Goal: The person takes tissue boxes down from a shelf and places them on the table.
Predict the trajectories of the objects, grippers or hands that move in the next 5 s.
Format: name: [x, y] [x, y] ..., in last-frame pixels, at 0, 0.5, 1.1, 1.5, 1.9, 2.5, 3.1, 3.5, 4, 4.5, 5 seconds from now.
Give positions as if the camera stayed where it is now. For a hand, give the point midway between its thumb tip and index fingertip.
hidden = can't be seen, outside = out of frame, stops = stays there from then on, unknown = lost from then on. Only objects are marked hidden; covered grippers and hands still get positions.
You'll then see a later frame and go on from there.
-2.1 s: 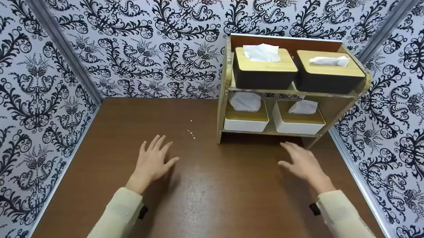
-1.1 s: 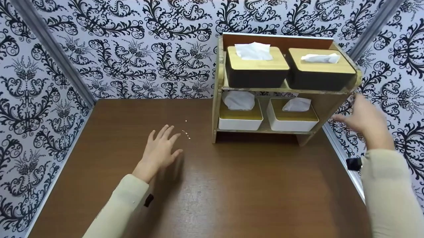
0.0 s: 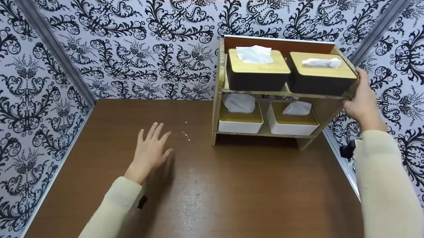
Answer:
wooden two-tier shelf: [282, 94] [282, 94] [267, 92] [239, 90] [216, 88] [211, 88] stops
black tissue box with wooden lid: [321, 72] [321, 72] [304, 70] [276, 67] [249, 65] [246, 65] stops
black tissue box with wooden lid: [258, 69] [258, 69] [242, 67] [213, 66] [186, 64] [181, 63] stops
left hand: [172, 142] [168, 141] [164, 141] [164, 141] [160, 138] [155, 127] [150, 109] [146, 89] [152, 76] [153, 73] [153, 72]
right hand: [352, 85] [352, 85] [335, 82] [307, 79] [282, 76] [279, 77] [281, 79] [289, 87] [277, 89] [268, 85] unknown

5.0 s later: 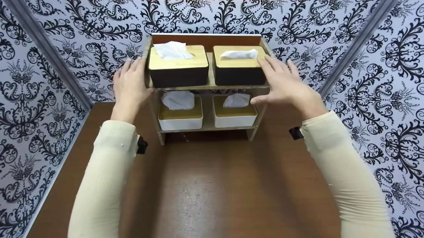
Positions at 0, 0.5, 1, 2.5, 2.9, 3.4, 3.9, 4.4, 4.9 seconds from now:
black tissue box with wooden lid: [242, 65] [242, 65] [242, 65] [242, 64] [242, 64] [243, 63] [243, 62] [249, 64] [252, 76]

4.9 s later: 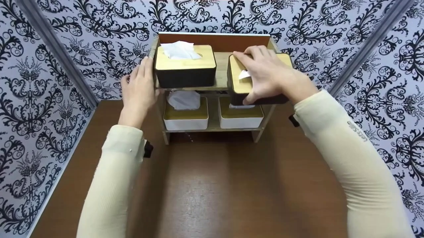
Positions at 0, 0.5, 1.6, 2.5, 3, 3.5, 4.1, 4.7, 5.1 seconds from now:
black tissue box with wooden lid: [261, 77] [261, 93] [270, 123] [283, 137] [289, 143] [295, 149] [299, 153] [304, 157] [306, 158]
right hand: [239, 79] [239, 99] [249, 131] [263, 142] [272, 148] [278, 151] [284, 155] [290, 158] [292, 160]

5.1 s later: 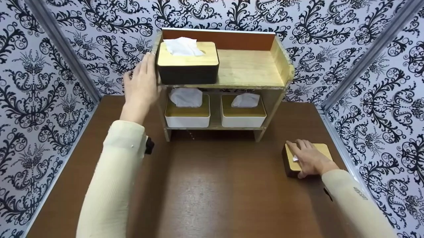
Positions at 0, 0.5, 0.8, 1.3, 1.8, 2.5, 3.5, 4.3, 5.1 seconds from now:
right hand: [293, 161] [296, 161] [296, 161] [295, 161] [293, 161] [288, 156] [264, 156] [239, 149] [220, 124]

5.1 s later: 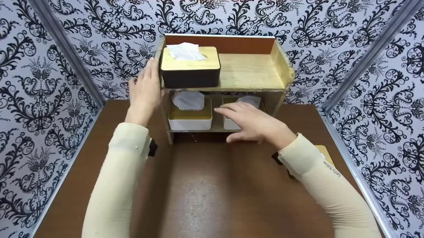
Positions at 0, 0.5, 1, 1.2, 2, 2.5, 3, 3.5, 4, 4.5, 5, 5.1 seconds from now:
right hand: [222, 126] [216, 101] [214, 81] [215, 76] [205, 65] [202, 63] unknown

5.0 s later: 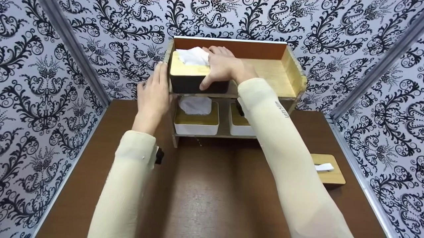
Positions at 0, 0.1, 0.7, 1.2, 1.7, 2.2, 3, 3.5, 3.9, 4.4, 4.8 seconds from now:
black tissue box with wooden lid: [200, 71] [200, 71] [200, 72] [212, 70] [229, 75] [241, 90] [249, 110] [254, 123] [255, 139] [257, 158] [262, 165]

